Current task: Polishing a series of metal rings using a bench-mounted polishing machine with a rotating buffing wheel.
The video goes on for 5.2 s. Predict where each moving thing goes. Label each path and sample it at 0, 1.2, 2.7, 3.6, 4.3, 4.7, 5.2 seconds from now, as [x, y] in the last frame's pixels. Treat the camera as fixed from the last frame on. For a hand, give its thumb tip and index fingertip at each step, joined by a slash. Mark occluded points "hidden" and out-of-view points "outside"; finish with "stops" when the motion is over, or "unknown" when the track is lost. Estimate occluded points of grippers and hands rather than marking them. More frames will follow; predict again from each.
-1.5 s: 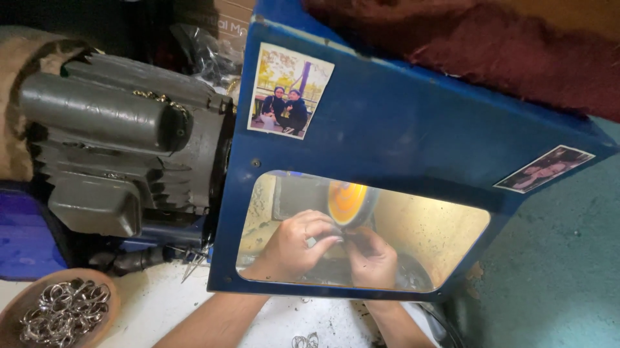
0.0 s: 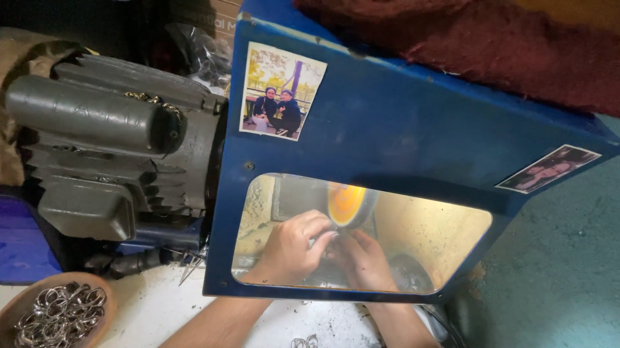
silver metal ring: [337, 232] [342, 236] [341, 231] [339, 228] [341, 231] [347, 241] [339, 233]
left hand: [331, 234]/[331, 232] [338, 244]/[337, 236] [333, 233]/[332, 230] [332, 233]/[333, 228] [334, 233]/[333, 231] [341, 244]/[338, 238] [337, 240]/[336, 233]
right hand: [337, 233]/[329, 233] [344, 241]/[346, 234] [340, 231]/[333, 235] [339, 231]/[332, 233] [338, 233]/[331, 235] [347, 247]/[351, 241] [342, 238]/[344, 231]

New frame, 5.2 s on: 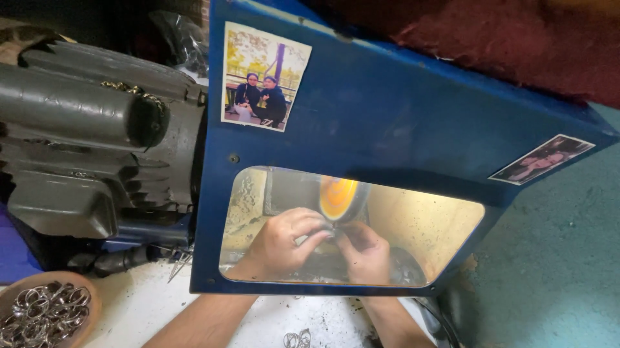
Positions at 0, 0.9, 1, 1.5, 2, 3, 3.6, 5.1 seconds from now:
silver metal ring: [332, 227] [335, 228] [342, 231] [344, 231] [346, 237] [333, 234] [332, 223] hidden
left hand: [330, 235]/[329, 227] [331, 234]/[334, 226] [336, 237]/[338, 230] [337, 236]/[339, 230] [336, 246]/[331, 227] [327, 239]/[327, 235] [325, 223]/[327, 224] [316, 216]/[313, 215]
right hand: [335, 233]/[337, 225] [334, 234]/[338, 229] [339, 236]/[341, 230] [341, 236]/[343, 231] [344, 235]/[336, 235] [336, 237]/[347, 231] [329, 226]/[340, 217] [331, 259]/[335, 246]

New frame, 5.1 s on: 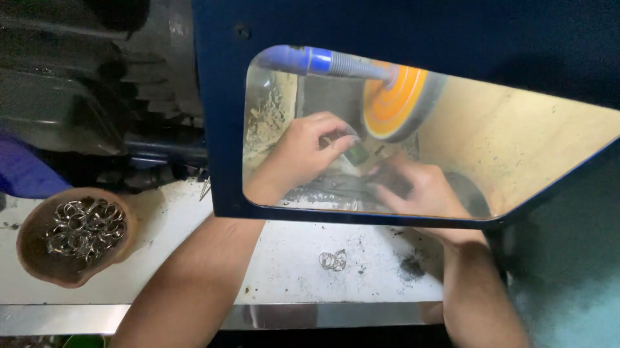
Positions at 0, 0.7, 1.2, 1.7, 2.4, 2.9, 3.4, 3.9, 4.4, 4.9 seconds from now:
silver metal ring: [339, 260] [343, 260] [381, 184] [375, 158] [372, 148] [371, 143] [372, 164] [372, 144] [376, 161] [376, 148]
green polishing compound bar: [356, 153] [357, 155] [366, 146] hidden hidden hidden hidden hidden hidden hidden
left hand: [356, 135]/[353, 134] [354, 142]/[353, 138] [359, 139]/[355, 131] [371, 156]/[367, 151] [370, 145]/[373, 145] [368, 141]/[373, 155] [370, 168]/[376, 164] [374, 149]/[374, 149] [377, 170]/[378, 162] [375, 150]/[378, 150]
right hand: [371, 185]/[377, 170] [347, 258]/[338, 235] [369, 208]/[366, 180] [365, 162]/[368, 154] [363, 151]/[361, 147] [371, 146]/[358, 145] [371, 167]/[353, 162] [378, 144]/[361, 152] [382, 154]/[360, 159] [373, 158]/[361, 144]

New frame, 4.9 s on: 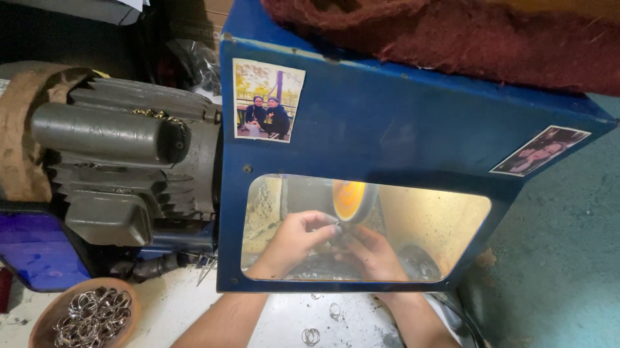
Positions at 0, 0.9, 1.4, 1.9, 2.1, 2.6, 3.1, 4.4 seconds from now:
silver metal ring: [342, 226] [343, 227] [339, 225] [346, 226] [342, 223] [342, 233] [344, 224] [321, 217]
left hand: [340, 228]/[344, 228] [343, 229]/[342, 226] [343, 226]/[343, 227] [342, 228]/[343, 230] [339, 224]/[344, 224] [341, 231]/[339, 225] [345, 229]/[348, 228] [325, 224]/[324, 228]
right hand: [340, 234]/[332, 224] [344, 233]/[342, 232] [338, 232]/[337, 229] [339, 236]/[338, 224] [338, 228]/[337, 223] [342, 239]/[337, 229] [343, 229]/[338, 226] [331, 248]/[328, 227]

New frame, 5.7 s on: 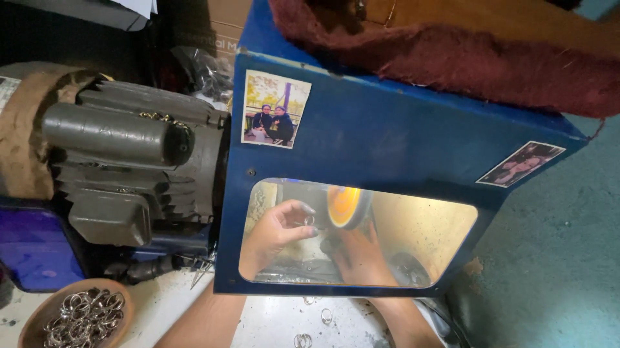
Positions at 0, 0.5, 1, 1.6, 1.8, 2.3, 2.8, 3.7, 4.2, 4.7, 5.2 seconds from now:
silver metal ring: [309, 220] [305, 216] [303, 210] [305, 213] [304, 213] [315, 223] [329, 237] [329, 224] [335, 233] [335, 242] [333, 227]
green polishing compound bar: hidden hidden [338, 245] [332, 236] [337, 239] [325, 248] hidden hidden hidden hidden hidden
left hand: [317, 231]/[316, 216] [312, 226]/[313, 212] [308, 216]/[307, 200] [309, 219]/[311, 202] [308, 219]/[312, 202] [314, 224]/[323, 213] [326, 240]/[331, 234] [328, 226]/[334, 232] [334, 235]/[338, 236] [336, 246]/[337, 242] [332, 231]/[333, 231]
right hand: [330, 248]/[324, 232] [357, 245]/[351, 220] [327, 248]/[326, 228] [327, 236]/[325, 228] [332, 238]/[330, 230] [319, 252]/[316, 238] [333, 242]/[329, 232] [337, 228]/[332, 242] [338, 239]/[326, 239] [335, 240]/[325, 251] [338, 231]/[326, 237]

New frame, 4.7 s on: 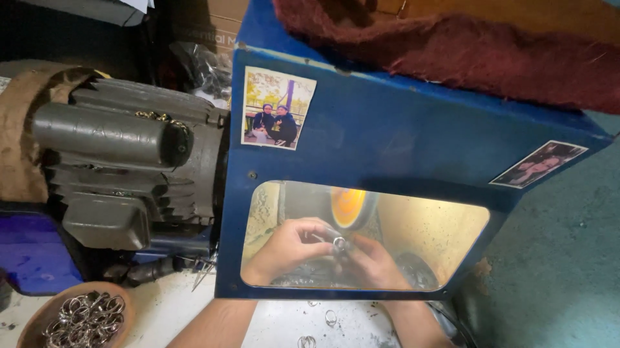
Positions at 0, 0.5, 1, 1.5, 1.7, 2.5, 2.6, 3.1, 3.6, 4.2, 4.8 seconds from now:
silver metal ring: [339, 244] [337, 228] [341, 242] [338, 230] [336, 228] [344, 235] [344, 234] [345, 236] [343, 237] [337, 231] [343, 233]
left hand: [340, 248]/[341, 244] [336, 232]/[337, 232] [338, 247]/[341, 240] [340, 235]/[339, 231] [340, 234]/[338, 231] [347, 238]/[340, 235] [346, 238]/[338, 235] [339, 236]/[343, 244] [341, 242]/[342, 246] [341, 234]/[338, 242] [339, 231]/[338, 242]
right hand: [339, 241]/[329, 252] [342, 232]/[329, 237] [343, 244]/[330, 241] [343, 231]/[329, 236] [342, 230]/[328, 236] [343, 232]/[334, 235] stops

